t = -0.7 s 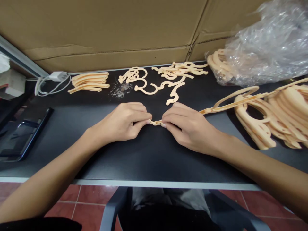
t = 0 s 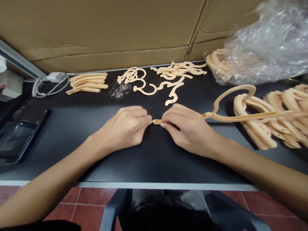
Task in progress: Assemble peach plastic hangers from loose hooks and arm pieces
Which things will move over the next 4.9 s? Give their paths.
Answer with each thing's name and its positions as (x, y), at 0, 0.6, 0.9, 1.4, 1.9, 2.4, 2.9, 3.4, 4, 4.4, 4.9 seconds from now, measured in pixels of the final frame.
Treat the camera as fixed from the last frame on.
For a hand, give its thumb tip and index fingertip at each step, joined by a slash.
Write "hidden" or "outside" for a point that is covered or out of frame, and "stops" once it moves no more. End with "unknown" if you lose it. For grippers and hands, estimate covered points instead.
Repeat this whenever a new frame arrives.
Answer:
peach folding plastic hanger: (213, 116) (214, 117) (213, 116) (212, 110) (221, 104) (207, 112) (203, 115) (209, 123) (208, 90) (201, 66) (126, 137)
peach notched hanger end piece: (153, 121) (153, 122) (153, 123) (153, 124) (146, 115) (128, 109) (129, 115) (124, 106) (121, 104) (89, 81) (53, 129)
left hand: (147, 121)/(146, 129) (150, 122)/(145, 131) (151, 124)/(147, 132) (150, 124)/(150, 130) (152, 118)/(140, 112) (149, 109)/(128, 87) (160, 113)/(154, 127) (139, 87)/(157, 113) (139, 83)/(152, 111) (98, 43)/(129, 86) (76, 117)/(70, 130)
right hand: (165, 122)/(162, 131) (165, 121)/(162, 130) (165, 121)/(162, 131) (166, 122)/(163, 133) (170, 116)/(161, 124) (157, 131)/(153, 138) (151, 137)/(153, 144) (158, 122)/(153, 125) (239, 109)/(244, 95) (254, 96)/(256, 94) (178, 135)/(176, 133)

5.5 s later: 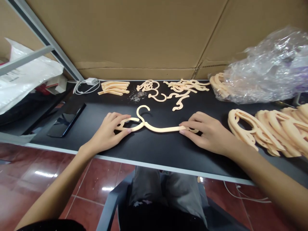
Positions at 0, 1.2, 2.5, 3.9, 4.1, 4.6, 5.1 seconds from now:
peach folding plastic hanger: (145, 124) (155, 126) (146, 125) (149, 127) stops
peach notched hanger end piece: (127, 121) (111, 118) (100, 137) (99, 135) (100, 134) (88, 137) (96, 140)
left hand: (130, 129)/(131, 119) (118, 119)/(111, 116) (111, 135)/(113, 136) (107, 134)/(106, 135) (106, 135)/(106, 136) (92, 132)/(90, 134) (104, 141)/(105, 139)
right hand: (183, 131)/(179, 129) (143, 139)/(142, 139) (114, 139)/(119, 141) (112, 138)/(117, 139) (111, 137)/(117, 140) (112, 137)/(118, 142) (113, 135)/(118, 139)

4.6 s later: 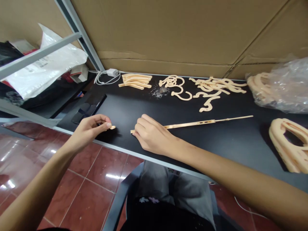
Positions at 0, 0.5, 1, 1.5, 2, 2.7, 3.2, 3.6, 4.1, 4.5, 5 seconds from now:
peach folding plastic hanger: (172, 126) (172, 126) (172, 122) (171, 122) (170, 121) (171, 120) (172, 121) (170, 120) (171, 121) (169, 123) (173, 126)
peach notched hanger end piece: (110, 127) (118, 131) (127, 128) (128, 130) (129, 131) (131, 132) (131, 132) (130, 131) (130, 131) (124, 130) (121, 120)
left hand: (114, 123)/(111, 124) (125, 133)/(125, 131) (126, 128)/(128, 129) (125, 130)/(128, 133) (127, 130)/(128, 137) (129, 129)/(123, 138) (127, 131)/(125, 137) (130, 133)/(130, 134) (129, 132)/(128, 133) (126, 130)/(127, 130) (126, 126)/(129, 121)
right hand: (134, 131)/(138, 136) (135, 128)/(138, 133) (136, 128)/(139, 133) (137, 129)/(139, 134) (136, 131)/(138, 136) (135, 132)/(136, 135) (136, 131)/(137, 135) (135, 130)/(135, 134) (134, 131)/(137, 135) (138, 135)/(142, 136) (218, 140)/(213, 133)

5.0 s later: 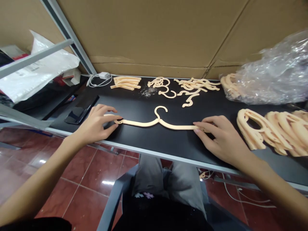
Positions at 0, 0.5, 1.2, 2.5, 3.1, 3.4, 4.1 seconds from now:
peach folding plastic hanger: (159, 121) (159, 117) (158, 118) (158, 122) (161, 128) (162, 128) (174, 131)
peach notched hanger end piece: (113, 119) (117, 123) (124, 117) (133, 121) (138, 117) (141, 114) (171, 116)
left hand: (118, 123)/(121, 120) (128, 128)/(120, 124) (128, 129)/(125, 119) (132, 125)/(142, 124) (136, 124)/(144, 124) (139, 125)/(146, 121) (176, 151)/(168, 126)
right hand: (197, 130)/(193, 125) (196, 129)/(197, 127) (195, 130)/(197, 126) (194, 132)/(189, 122) (202, 134)/(186, 130) (199, 132)/(186, 131) (194, 133)/(186, 131)

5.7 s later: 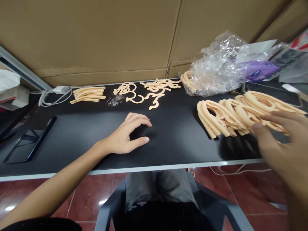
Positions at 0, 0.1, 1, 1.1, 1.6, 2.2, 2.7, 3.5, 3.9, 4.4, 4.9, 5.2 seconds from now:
peach folding plastic hanger: (255, 117) (253, 118) (251, 115) (241, 111) stops
peach plastic hook: (135, 100) (135, 100) (135, 100) (135, 100) (135, 100) (135, 100) (135, 100) (135, 100) (133, 109) stops
peach notched hanger end piece: (156, 102) (156, 102) (156, 102) (156, 102) (156, 102) (156, 102) (156, 102) (153, 102) (154, 110) (152, 110) stops
peach slotted hanger arm: hidden hidden hidden hidden hidden hidden hidden hidden hidden hidden (96, 97) (114, 98)
left hand: (149, 139)/(151, 128) (149, 139)/(151, 128) (149, 140)/(151, 130) (149, 140)/(151, 130) (149, 140)/(151, 130) (148, 139)/(151, 130) (149, 140)/(151, 131) (126, 106)/(129, 99) (135, 113)/(132, 116) (96, 103)/(99, 96) (105, 98)/(106, 97) (112, 89)/(105, 82)
right hand: (254, 125)/(255, 121) (264, 133)/(275, 119) (259, 132)/(286, 119) (253, 128)/(273, 118) (259, 124)/(255, 119) (204, 123)/(207, 115) (198, 113)/(194, 111) (153, 111)/(143, 110) (157, 108)/(149, 109) (153, 109)/(150, 110) (153, 109)/(149, 110) (152, 107)/(149, 107)

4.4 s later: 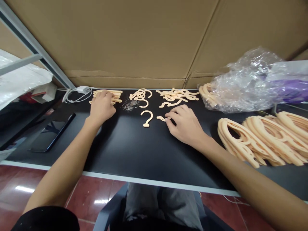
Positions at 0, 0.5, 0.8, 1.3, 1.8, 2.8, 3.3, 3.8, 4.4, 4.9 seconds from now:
peach plastic hook: (147, 119) (147, 119) (147, 119) (147, 119) (148, 118) (152, 117) (150, 118) (150, 118) (150, 118) (141, 103)
peach notched hanger end piece: (166, 119) (166, 118) (166, 117) (173, 116) stops
peach slotted hanger arm: hidden (114, 100) (134, 104) (154, 120) (163, 115) (161, 124) (156, 128) (159, 122) (168, 112) (163, 120)
left hand: (112, 105)/(116, 99) (122, 102)/(123, 100) (133, 96)/(128, 89) (156, 126)/(150, 120) (148, 116)/(143, 113) (157, 123)/(158, 123) (149, 114)/(147, 117) (141, 109)/(135, 116) (148, 126)/(146, 122) (153, 115)/(148, 114)
right hand: (168, 118)/(164, 118) (168, 118)/(163, 119) (168, 116)/(164, 116) (161, 122)/(157, 123) (167, 117)/(163, 119) (162, 126)/(157, 124) (162, 129)/(158, 131) (164, 125)/(160, 125) (173, 115)/(168, 116) (165, 121)/(162, 125)

